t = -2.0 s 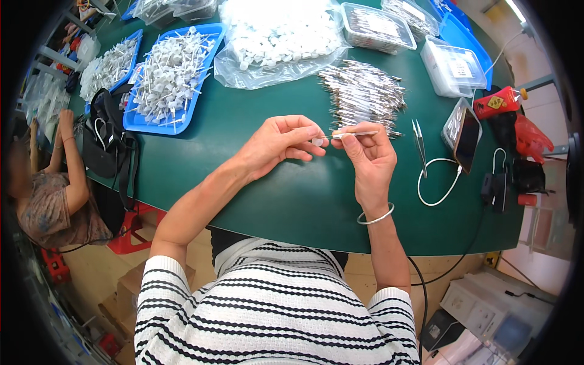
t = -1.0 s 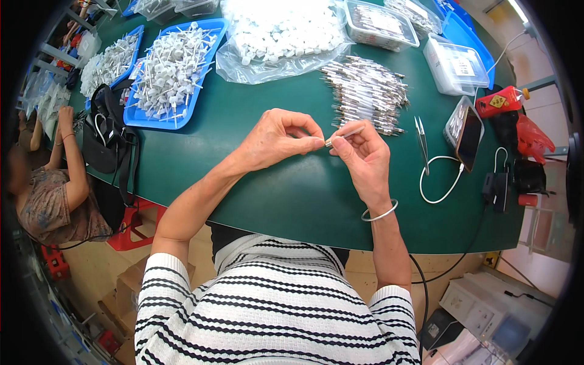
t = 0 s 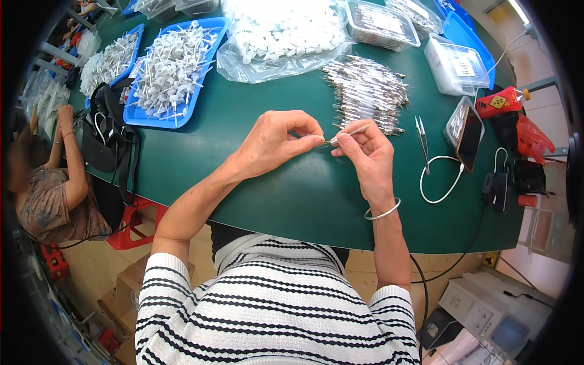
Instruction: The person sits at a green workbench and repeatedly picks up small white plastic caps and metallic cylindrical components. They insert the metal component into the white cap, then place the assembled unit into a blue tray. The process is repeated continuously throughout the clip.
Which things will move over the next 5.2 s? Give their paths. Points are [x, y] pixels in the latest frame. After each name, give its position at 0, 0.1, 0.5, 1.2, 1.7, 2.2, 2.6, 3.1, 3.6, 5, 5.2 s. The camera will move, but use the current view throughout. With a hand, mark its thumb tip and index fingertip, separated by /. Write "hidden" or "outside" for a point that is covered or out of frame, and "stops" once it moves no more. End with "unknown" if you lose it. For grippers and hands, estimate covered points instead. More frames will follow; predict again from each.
left hand: [318, 139]/[316, 138] [319, 140]/[316, 139] [318, 131]/[322, 133] [317, 126]/[328, 126] [315, 122]/[328, 125] [314, 121]/[327, 124] [316, 121]/[326, 123] [316, 122]/[327, 124] [316, 124]/[326, 129] stops
right hand: [341, 135]/[343, 133] [343, 135]/[345, 132] [347, 135]/[349, 130] [344, 138]/[350, 132] [339, 139]/[345, 132] [336, 141]/[344, 134] [334, 145]/[336, 136] [333, 146]/[333, 137] [336, 139]/[343, 135] stops

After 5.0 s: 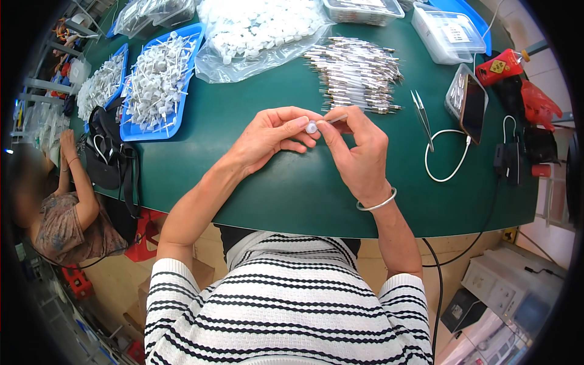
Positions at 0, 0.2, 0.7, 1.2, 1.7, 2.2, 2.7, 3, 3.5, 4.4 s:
thin metallic cylindrical component: [334, 120] [334, 120] [335, 122] [335, 126] [335, 122] [335, 123] [331, 129] [335, 131] [336, 133] [328, 134]
left hand: [304, 117]/[318, 119] [305, 117]/[318, 119] [305, 117]/[317, 119] [305, 117]/[317, 118] [305, 117]/[316, 117] [306, 120]/[316, 117] [305, 122]/[310, 104] [304, 123]/[309, 109] [305, 125]/[310, 112] [308, 135]/[312, 123]
right hand: [322, 124]/[331, 123] [322, 124]/[332, 121] [322, 127]/[331, 122] [322, 128]/[329, 123] [322, 127]/[330, 123] [321, 126]/[331, 124] [327, 126]/[326, 126] [325, 132]/[326, 129] [325, 130]/[329, 133] [321, 133]/[324, 134]

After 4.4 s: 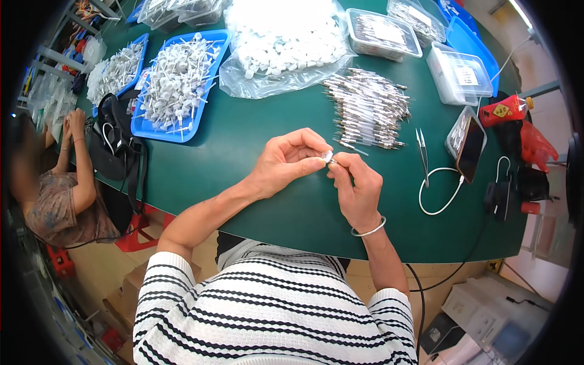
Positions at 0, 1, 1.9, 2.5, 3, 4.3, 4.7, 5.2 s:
small white plastic cap: [327, 157] [330, 160] [309, 168] hidden hidden hidden hidden hidden
thin metallic cylindrical component: [338, 164] hidden [321, 174] hidden hidden hidden hidden hidden
thin metallic cylindrical component: [352, 148] [352, 148] [352, 148] [348, 153] [334, 161] [346, 142] [348, 148] [348, 148]
left hand: [320, 164]/[325, 153] [323, 159]/[316, 152] [301, 160]/[308, 164] [173, 81]/[169, 73] [313, 152]/[311, 159] [318, 147]/[317, 144] [317, 150]/[322, 137] [316, 151]/[325, 137]
right hand: [331, 162]/[334, 163] [329, 164]/[337, 163] [319, 178]/[326, 171] [346, 154]/[349, 150] [331, 162]/[331, 156] [344, 144]/[342, 137] [341, 150]/[344, 141] [342, 149]/[343, 142]

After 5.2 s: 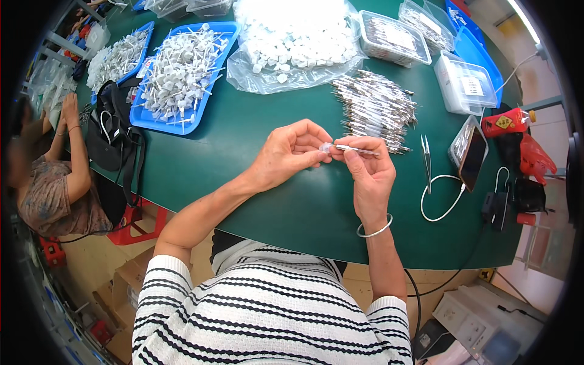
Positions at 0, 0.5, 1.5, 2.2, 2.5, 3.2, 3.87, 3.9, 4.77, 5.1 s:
thin metallic cylindrical component: [357, 151] [360, 149] [361, 154] [359, 156] [357, 156] [356, 158] [354, 158] [354, 158] [352, 159] [349, 160]
left hand: [323, 152]/[332, 138] [317, 143]/[324, 137] [316, 137]/[324, 135] [320, 140]/[326, 139] [319, 140]/[326, 139] unknown
right hand: [350, 151]/[352, 144] [354, 150]/[357, 143] [349, 153]/[355, 147] [345, 154]/[351, 150] [344, 155]/[349, 150] [342, 155]/[349, 152] [341, 157]/[349, 152] [341, 157]/[348, 152] [339, 159]/[347, 154] [336, 160]/[341, 155]

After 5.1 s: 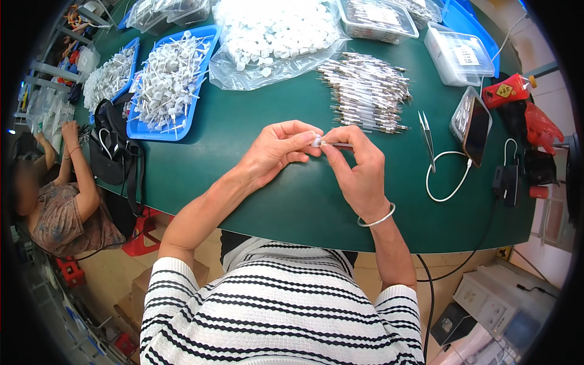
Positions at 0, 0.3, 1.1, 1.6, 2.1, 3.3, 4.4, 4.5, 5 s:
small white plastic cap: [316, 142] [316, 137] [318, 141] [319, 136] [322, 147] [315, 167] hidden hidden hidden
left hand: [310, 133]/[318, 133] [309, 135]/[315, 128] [313, 144]/[318, 135] [315, 145]/[315, 127] [316, 155]/[319, 143] [314, 161]/[312, 159] [269, 73]/[266, 69] [266, 74]/[264, 71] [309, 125]/[315, 123]
right hand: [327, 146]/[332, 141] [331, 144]/[332, 142] [327, 148]/[332, 152] [327, 144]/[328, 144] [328, 148]/[319, 152] [326, 163]/[319, 168] [354, 133]/[351, 120] [352, 132]/[347, 119] [346, 131]/[341, 122]

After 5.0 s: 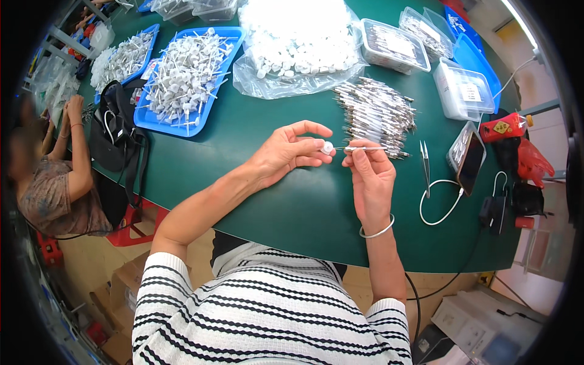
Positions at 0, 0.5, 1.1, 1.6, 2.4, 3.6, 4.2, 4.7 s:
small white plastic cap: [327, 148] [330, 153] [325, 149] [323, 154] [324, 156] stops
thin metallic cylindrical component: [364, 149] [363, 153] [361, 154] [356, 157] [354, 159] [350, 162] stops
right hand: [357, 152]/[353, 143] [353, 155]/[351, 147] [349, 156]/[347, 147] [344, 158]/[345, 152] [339, 159]/[343, 156] [338, 161]/[342, 158] stops

